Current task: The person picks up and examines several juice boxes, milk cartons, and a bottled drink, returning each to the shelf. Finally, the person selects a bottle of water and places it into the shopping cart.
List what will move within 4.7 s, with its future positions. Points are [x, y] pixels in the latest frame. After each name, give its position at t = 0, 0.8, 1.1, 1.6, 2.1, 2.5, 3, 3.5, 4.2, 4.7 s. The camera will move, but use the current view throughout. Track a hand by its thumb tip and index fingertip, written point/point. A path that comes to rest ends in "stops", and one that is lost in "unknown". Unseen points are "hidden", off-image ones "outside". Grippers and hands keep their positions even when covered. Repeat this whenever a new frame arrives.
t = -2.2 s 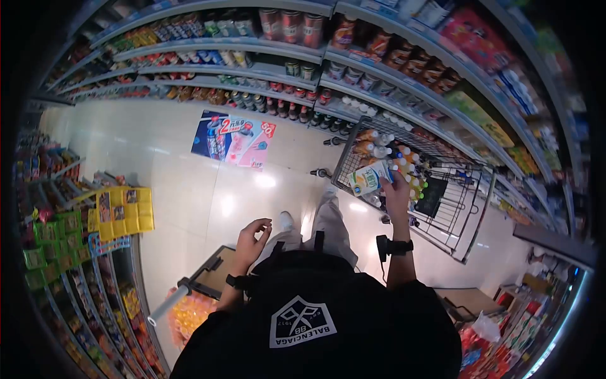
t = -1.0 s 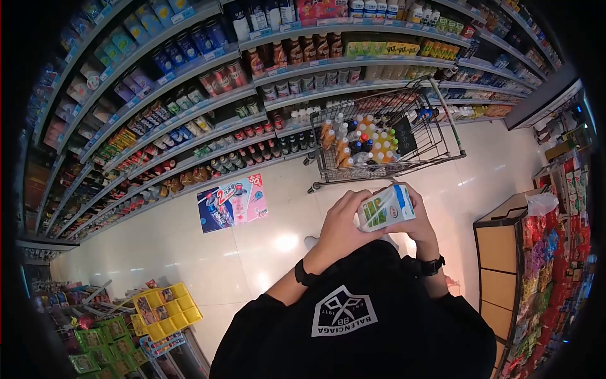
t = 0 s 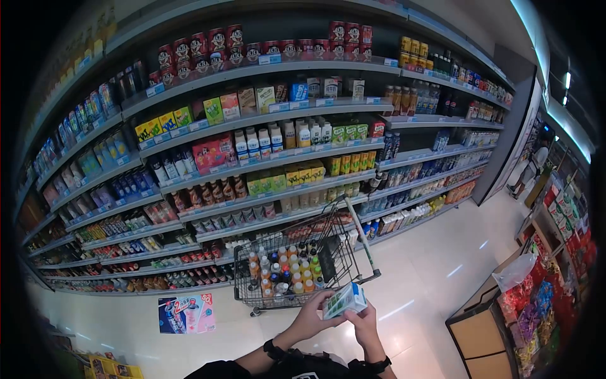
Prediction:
white and green breakfast milk carton: [344, 301] [407, 214] [421, 210] [456, 205] [460, 191] [433, 175] [380, 90] [365, 88] [361, 91] [361, 91]
metal shopping cart: [296, 263] [296, 263] [296, 263] [296, 263] [296, 263] [296, 263] [296, 263] [302, 258] [308, 255] [333, 258]
left hand: [342, 319]/[336, 293] [405, 232]/[397, 208] [410, 207]/[420, 210] [445, 192]/[454, 192] [464, 192]/[460, 173] [429, 171]/[425, 167] [377, 211]/[365, 203] [373, 241]/[361, 240] [373, 238]/[366, 247] [392, 242]/[382, 249]
right hand: [344, 312]/[349, 290] [416, 204]/[420, 199] [429, 200]/[436, 194] [463, 203]/[465, 188] [461, 193]/[464, 176] [441, 172]/[440, 161] [389, 95]/[390, 84] [371, 85]/[370, 79] [397, 168]/[395, 162] [442, 234]/[438, 229]

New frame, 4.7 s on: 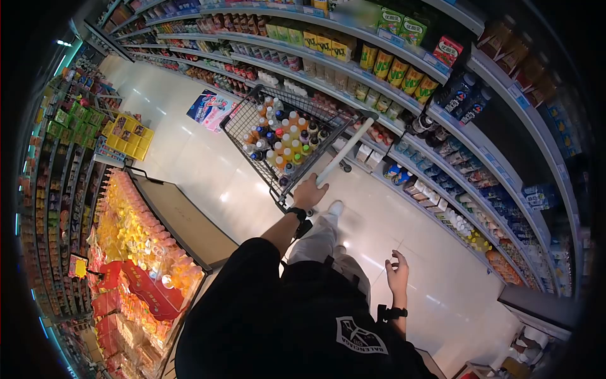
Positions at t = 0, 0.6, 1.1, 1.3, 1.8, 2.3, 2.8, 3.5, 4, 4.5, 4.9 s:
metal shopping cart: [289, 144] [313, 179] [346, 212] [356, 226] [484, 278] stops
gold and red energy drink bottle: hidden hidden hidden hidden hidden [383, 217] [412, 226] [432, 268] [443, 251] [462, 245] [475, 246]
left hand: [327, 188]/[315, 181] [351, 244]/[350, 234] [285, 247]/[285, 235] [284, 246]/[282, 234] [270, 244]/[269, 236] [246, 261]/[246, 254] [287, 248]/[284, 243] [408, 253]/[419, 282] [420, 276]/[436, 247] [440, 287]/[455, 240] [456, 261]/[467, 257]
right hand: [387, 261]/[393, 250] [357, 242]/[362, 238] [396, 275]/[400, 277] [414, 287]/[420, 290] [386, 266]/[392, 262] [378, 218]/[389, 214] [407, 231]/[417, 231] [481, 275]/[477, 234] [459, 271]/[452, 223] [469, 260]/[472, 219] [500, 261]/[485, 214]

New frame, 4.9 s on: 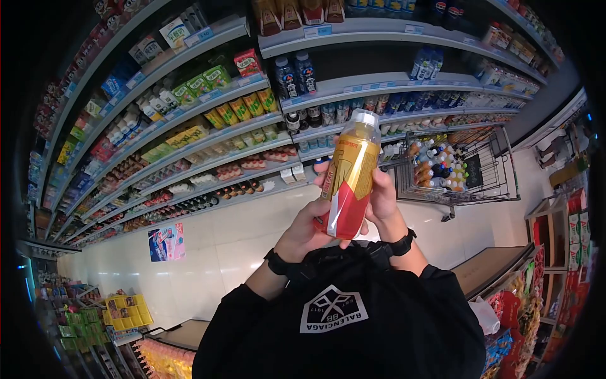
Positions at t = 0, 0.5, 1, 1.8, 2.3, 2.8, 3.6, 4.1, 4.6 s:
gold and red energy drink bottle: [350, 176] [370, 143] [381, 125] [355, 59] [330, 23] [269, 15] [267, 15] hidden hidden
left hand: [333, 206]/[360, 187] [337, 151]/[390, 163] [352, 132]/[395, 139] [328, 66]/[363, 74] [317, 40]/[304, 27] [288, 40]/[260, 25] [325, 83]/[319, 67] [348, 175]/[339, 173] [343, 181]/[335, 184]
right hand: [377, 164]/[336, 147] [395, 132]/[372, 107] [402, 106]/[387, 91] [376, 43]/[371, 36] [322, 32]/[336, 6] [268, 21]/outside [366, 92]/[365, 87] [424, 153]/[428, 152] [419, 144]/[422, 142]

